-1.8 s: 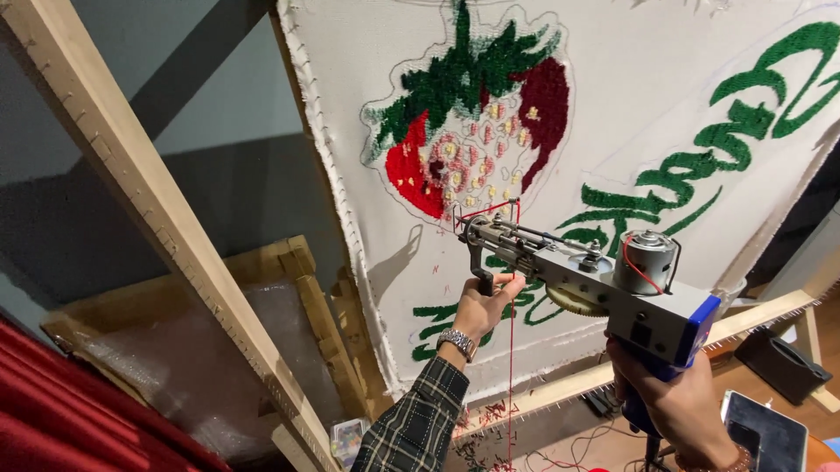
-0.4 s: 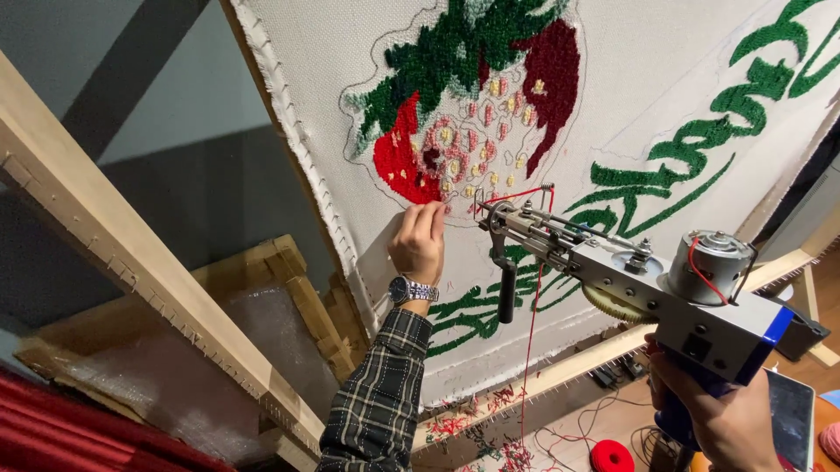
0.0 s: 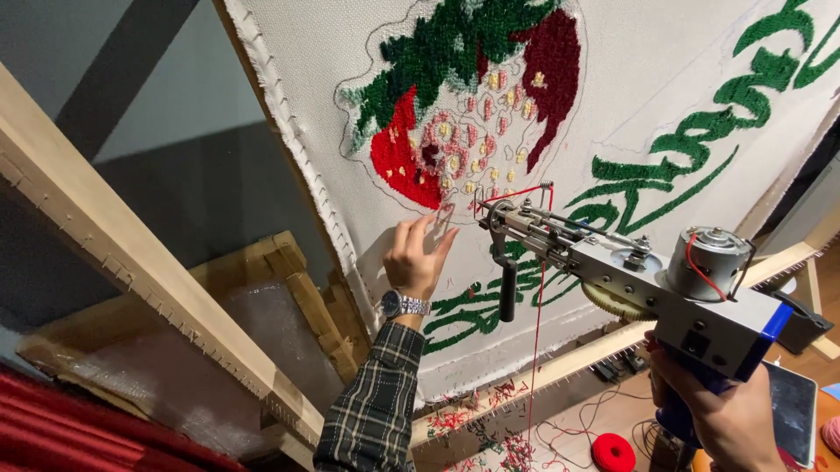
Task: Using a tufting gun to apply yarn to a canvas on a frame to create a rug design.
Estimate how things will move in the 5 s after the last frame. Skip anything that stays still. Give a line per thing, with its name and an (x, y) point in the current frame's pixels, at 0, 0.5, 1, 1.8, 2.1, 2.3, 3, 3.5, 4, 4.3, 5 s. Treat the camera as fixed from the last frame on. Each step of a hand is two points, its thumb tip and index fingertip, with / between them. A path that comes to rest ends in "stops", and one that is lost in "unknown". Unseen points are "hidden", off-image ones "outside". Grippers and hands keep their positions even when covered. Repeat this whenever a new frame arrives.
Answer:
silver and blue tufting gun: (650, 296) (643, 306) (620, 298) (604, 284) (586, 272) (575, 262) (564, 265) (569, 261) (599, 270) (643, 290) (638, 299)
strand of red yarn: (537, 334) (530, 342) (524, 337) (518, 331) (512, 320) (508, 313) (500, 304) (506, 299) (510, 306) (517, 319) (522, 328)
left hand: (456, 230)/(433, 218) (474, 269)/(479, 268) (528, 274)/(524, 273) (521, 268)/(522, 268) (508, 258)/(511, 260) (510, 253)/(502, 255) (490, 251)/(477, 260) (499, 235)/(476, 253) (516, 251)/(509, 264) (536, 260)/(530, 264) (543, 276)/(536, 289)
right hand: (650, 351)/(650, 346) (647, 359)/(644, 354) (628, 356)/(628, 349) (613, 340)/(610, 346) (595, 325)/(601, 350) (578, 313)/(584, 327) (559, 305)/(574, 342) (561, 306)/(580, 343) (593, 317)/(590, 311) (633, 350)/(635, 346) (632, 357)/(621, 349)

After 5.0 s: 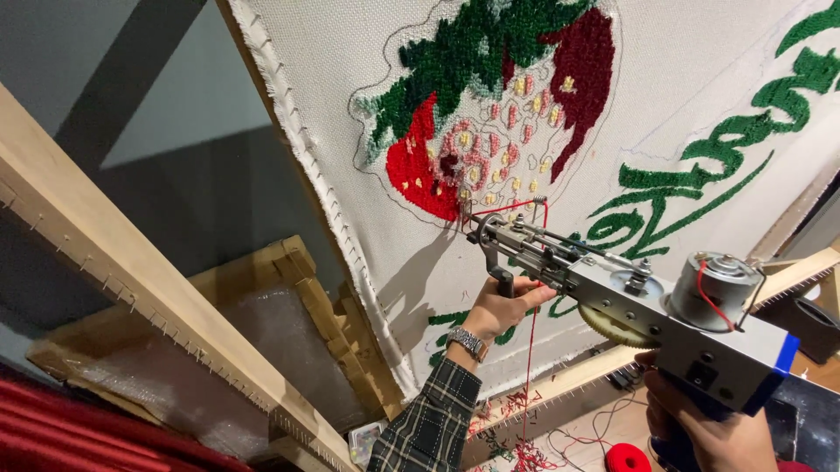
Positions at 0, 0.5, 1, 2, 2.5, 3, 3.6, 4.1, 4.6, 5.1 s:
silver and blue tufting gun: (656, 317) (628, 303) (609, 297) (638, 305) (612, 295) (595, 296) (583, 295) (586, 289) (612, 289) (673, 313)
strand of red yarn: (532, 344) (514, 337) (507, 330) (519, 341) (510, 333) (506, 328) (501, 324) (496, 319) (511, 323) (538, 339)
left hand: (554, 289)/(547, 302) (536, 283)/(534, 281) (523, 273)/(501, 286) (537, 279)/(533, 288) (525, 271)/(518, 271) (512, 271)/(500, 286) (499, 268)/(487, 274) (507, 255)/(499, 267) (525, 270)/(498, 276) (555, 282)/(557, 285)
right hand: (649, 380)/(637, 370) (621, 362)/(618, 353) (604, 345)/(598, 335) (635, 364)/(620, 345) (612, 350)/(602, 336) (590, 345)/(588, 334) (573, 338)/(590, 370) (572, 345)/(603, 344) (617, 357)/(610, 332) (662, 372)/(647, 353)

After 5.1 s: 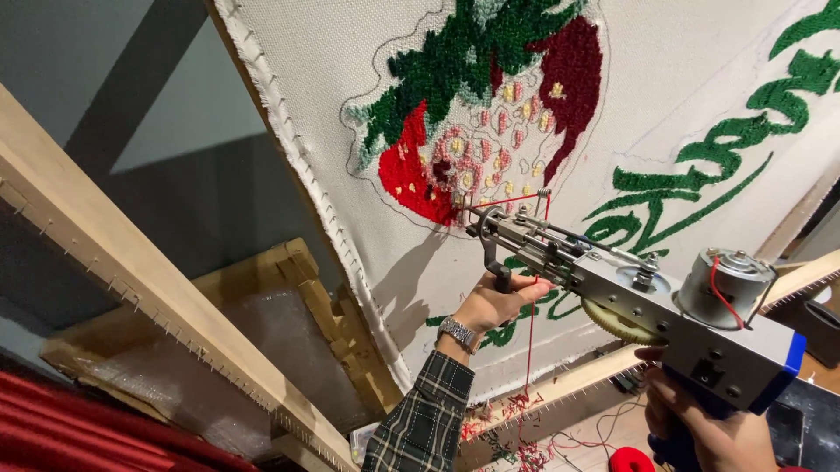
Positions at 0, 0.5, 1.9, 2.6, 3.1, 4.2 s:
silver and blue tufting gun: (663, 316) (648, 322) (578, 288) (605, 290) (667, 319) (608, 295)
strand of red yarn: (530, 341) (532, 347) (503, 325) (504, 319) (537, 345) (520, 335)
left hand: (548, 285)/(550, 288) (544, 293)/(544, 301) (505, 265)/(506, 267) (522, 267)/(507, 278) (556, 292)/(554, 295) (534, 281)/(527, 280)
right hand: (650, 374)/(637, 355) (641, 385)/(627, 369) (576, 359)/(584, 348) (605, 346)/(595, 325) (662, 388)/(654, 367) (609, 355)/(597, 334)

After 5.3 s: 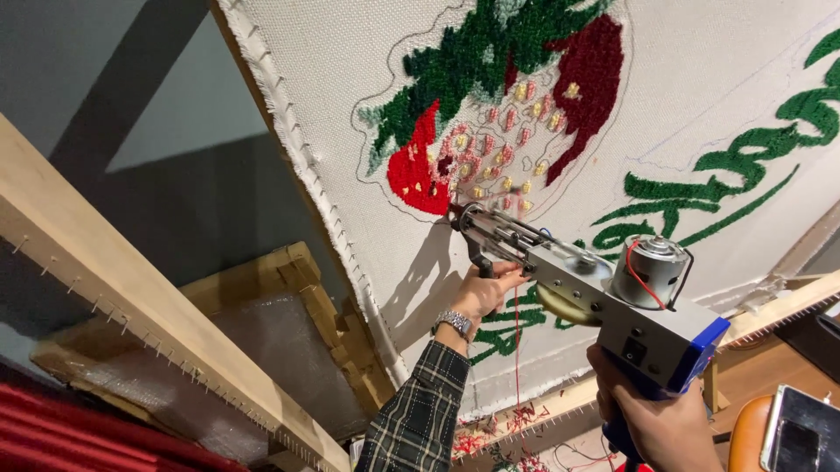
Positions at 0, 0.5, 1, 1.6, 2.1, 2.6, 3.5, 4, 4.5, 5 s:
silver and blue tufting gun: (597, 299) (611, 298) (632, 308) (714, 346) (608, 347) (490, 364) (483, 389) (508, 413) (527, 421) (518, 420)
strand of red yarn: (517, 334) (534, 337) (531, 346) (551, 367) (486, 383) (410, 404) (404, 421) (427, 446) (455, 471) outside
left hand: (508, 276)/(514, 265) (532, 273)/(531, 274) (539, 281)/(514, 293) (566, 300)/(559, 298) (479, 332)/(475, 347) (387, 363)/(385, 389) (376, 380)/(372, 413) (391, 411)/(384, 434) (412, 429)/(405, 454) (414, 444)/outside
right hand: (606, 378)/(610, 359) (615, 369)/(601, 336) (631, 374)/(618, 350) (714, 411)/(685, 390) (743, 411)/(666, 367) (484, 262)/(479, 254) (473, 245)/(479, 243) (465, 238)/(472, 244) (468, 240)/(472, 241) (469, 317)/(462, 309)

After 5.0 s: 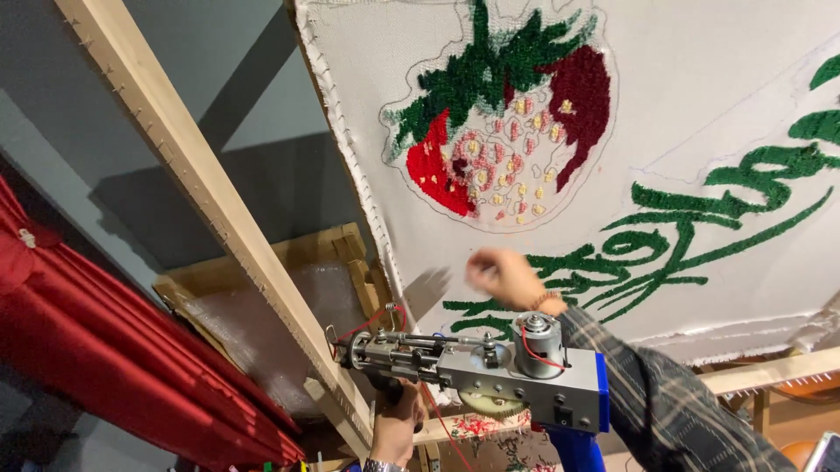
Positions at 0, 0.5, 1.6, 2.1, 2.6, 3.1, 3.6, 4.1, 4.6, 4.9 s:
silver and blue tufting gun: (505, 376) (517, 312) (479, 352) (520, 346) (575, 318) (608, 328) (623, 320) (624, 307) (610, 299) (599, 291)
strand of red yarn: (449, 435) (498, 376) (705, 288) (654, 377) (502, 372) (497, 376) (511, 366) (507, 344) (501, 335) (501, 333)
left hand: (415, 379)/(406, 408) (437, 337)/(436, 349) (414, 364)/(406, 376) (438, 347)/(435, 353) (478, 317)/(483, 325) (511, 318)/(512, 320) (533, 309)/(533, 313) (531, 281)/(534, 282) (524, 274)/(528, 275) (520, 269)/(523, 270)
right hand: (469, 278)/(466, 272) (574, 445)/(580, 446) (810, 198)/(771, 207) (644, 342)/(634, 339) (615, 422)/(598, 403) (608, 396)/(604, 394) (624, 391)/(608, 373) (612, 371)/(605, 355) (598, 357)/(594, 344) (584, 348)/(582, 335)

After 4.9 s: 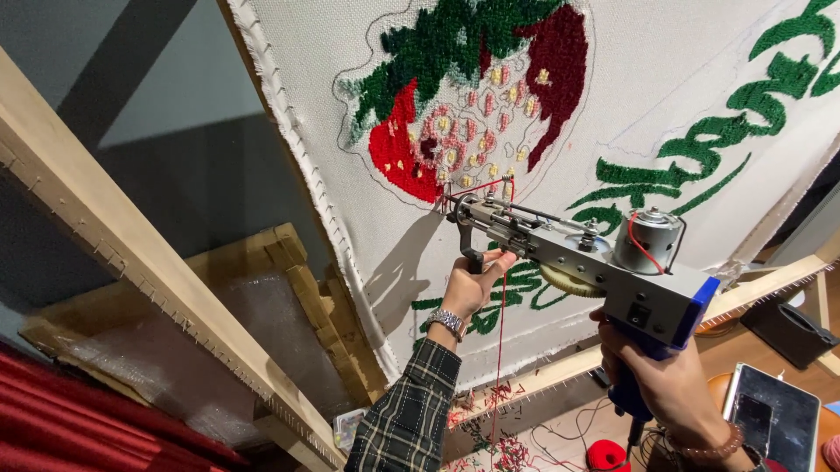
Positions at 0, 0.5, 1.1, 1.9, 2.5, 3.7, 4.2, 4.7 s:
silver and blue tufting gun: (601, 270) (557, 267) (550, 268) (553, 260) (556, 257) (629, 300) (607, 294) (585, 278)
strand of red yarn: (501, 328) (488, 317) (485, 313) (498, 303) (504, 294) (525, 328) (510, 331) (500, 321)
left hand: (510, 256)/(507, 255) (491, 249)/(491, 249) (484, 246)/(478, 243) (487, 238)/(480, 251) (488, 235)/(486, 233) (534, 274)/(531, 277) (524, 278)/(522, 276) (513, 264)/(508, 266)
right hand: (606, 334)/(594, 319) (562, 328)/(558, 322) (548, 330)/(545, 321) (552, 327)/(545, 308) (554, 321)/(548, 307) (629, 360)/(613, 334) (607, 352)/(591, 331) (585, 331)/(576, 313)

